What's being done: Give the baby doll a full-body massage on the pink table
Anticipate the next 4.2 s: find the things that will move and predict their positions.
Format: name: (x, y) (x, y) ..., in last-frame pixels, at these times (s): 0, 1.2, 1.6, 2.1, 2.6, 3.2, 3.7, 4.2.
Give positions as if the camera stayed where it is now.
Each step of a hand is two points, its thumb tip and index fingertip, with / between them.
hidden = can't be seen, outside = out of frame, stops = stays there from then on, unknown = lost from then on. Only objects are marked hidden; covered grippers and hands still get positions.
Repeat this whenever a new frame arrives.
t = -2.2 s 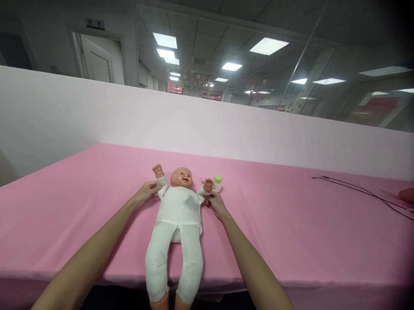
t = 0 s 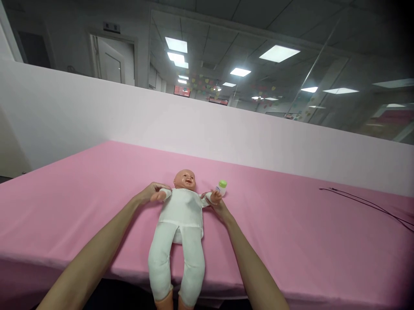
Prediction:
left hand: (167, 197)/(169, 193) (160, 204)/(163, 202) (171, 182)/(168, 190) (166, 195)/(167, 192) unknown
right hand: (205, 197)/(203, 197) (205, 206)/(206, 207) (202, 190)/(202, 198) (204, 201)/(202, 197) (215, 199)/(215, 194) (226, 200)/(229, 200) (205, 203)/(200, 202) (223, 186)/(219, 184)

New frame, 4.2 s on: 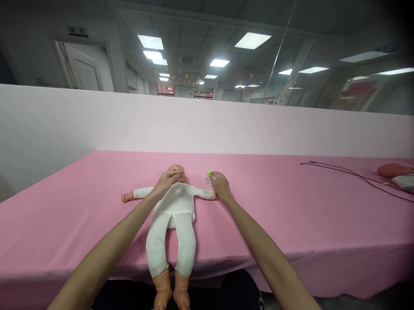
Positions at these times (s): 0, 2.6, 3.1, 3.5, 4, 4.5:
left hand: (180, 173)/(184, 173) (175, 207)/(171, 195) (172, 196)/(165, 188) (178, 207)/(174, 194) (170, 201)/(163, 192) (184, 196)/(181, 187)
right hand: (211, 176)/(208, 175) (172, 211)/(172, 196) (176, 195)/(182, 185) (173, 208)/(173, 195) (180, 198)/(184, 187) (176, 196)/(174, 184)

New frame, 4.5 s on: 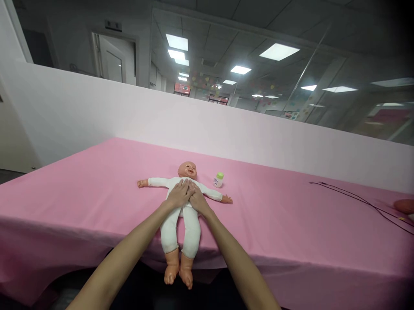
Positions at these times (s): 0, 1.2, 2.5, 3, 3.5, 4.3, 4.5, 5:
left hand: (195, 191)/(191, 183) (171, 207)/(169, 199) (177, 193)/(174, 198) (158, 238)/(159, 230) (170, 197)/(169, 202) (177, 186)/(174, 193) (172, 206)/(169, 211) (161, 228)/(161, 225)
right hand: (187, 190)/(185, 179) (216, 189)/(215, 186) (192, 184)/(195, 190) (223, 180)/(223, 184) (201, 180)/(202, 186) (190, 189)/(194, 196) (206, 178)/(206, 183) (218, 177)/(218, 180)

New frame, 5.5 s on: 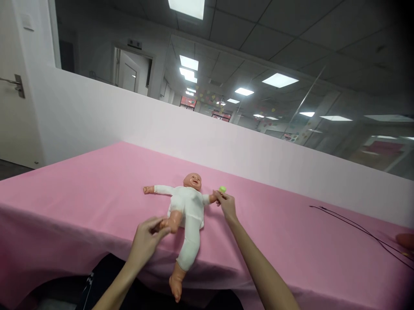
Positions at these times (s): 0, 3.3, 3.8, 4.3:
right hand: (214, 190)/(214, 196) (201, 202)/(198, 200) (211, 273)/(206, 255) (199, 215)/(197, 209)

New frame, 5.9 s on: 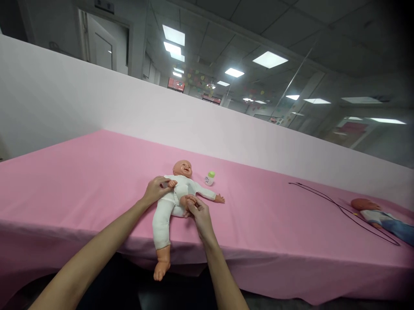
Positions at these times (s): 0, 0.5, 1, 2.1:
left hand: (173, 186)/(173, 182) (152, 169)/(152, 176) (173, 185)/(171, 184) (152, 170)/(145, 163)
right hand: (190, 199)/(187, 198) (194, 261)/(189, 245) (187, 200)/(186, 195) unknown

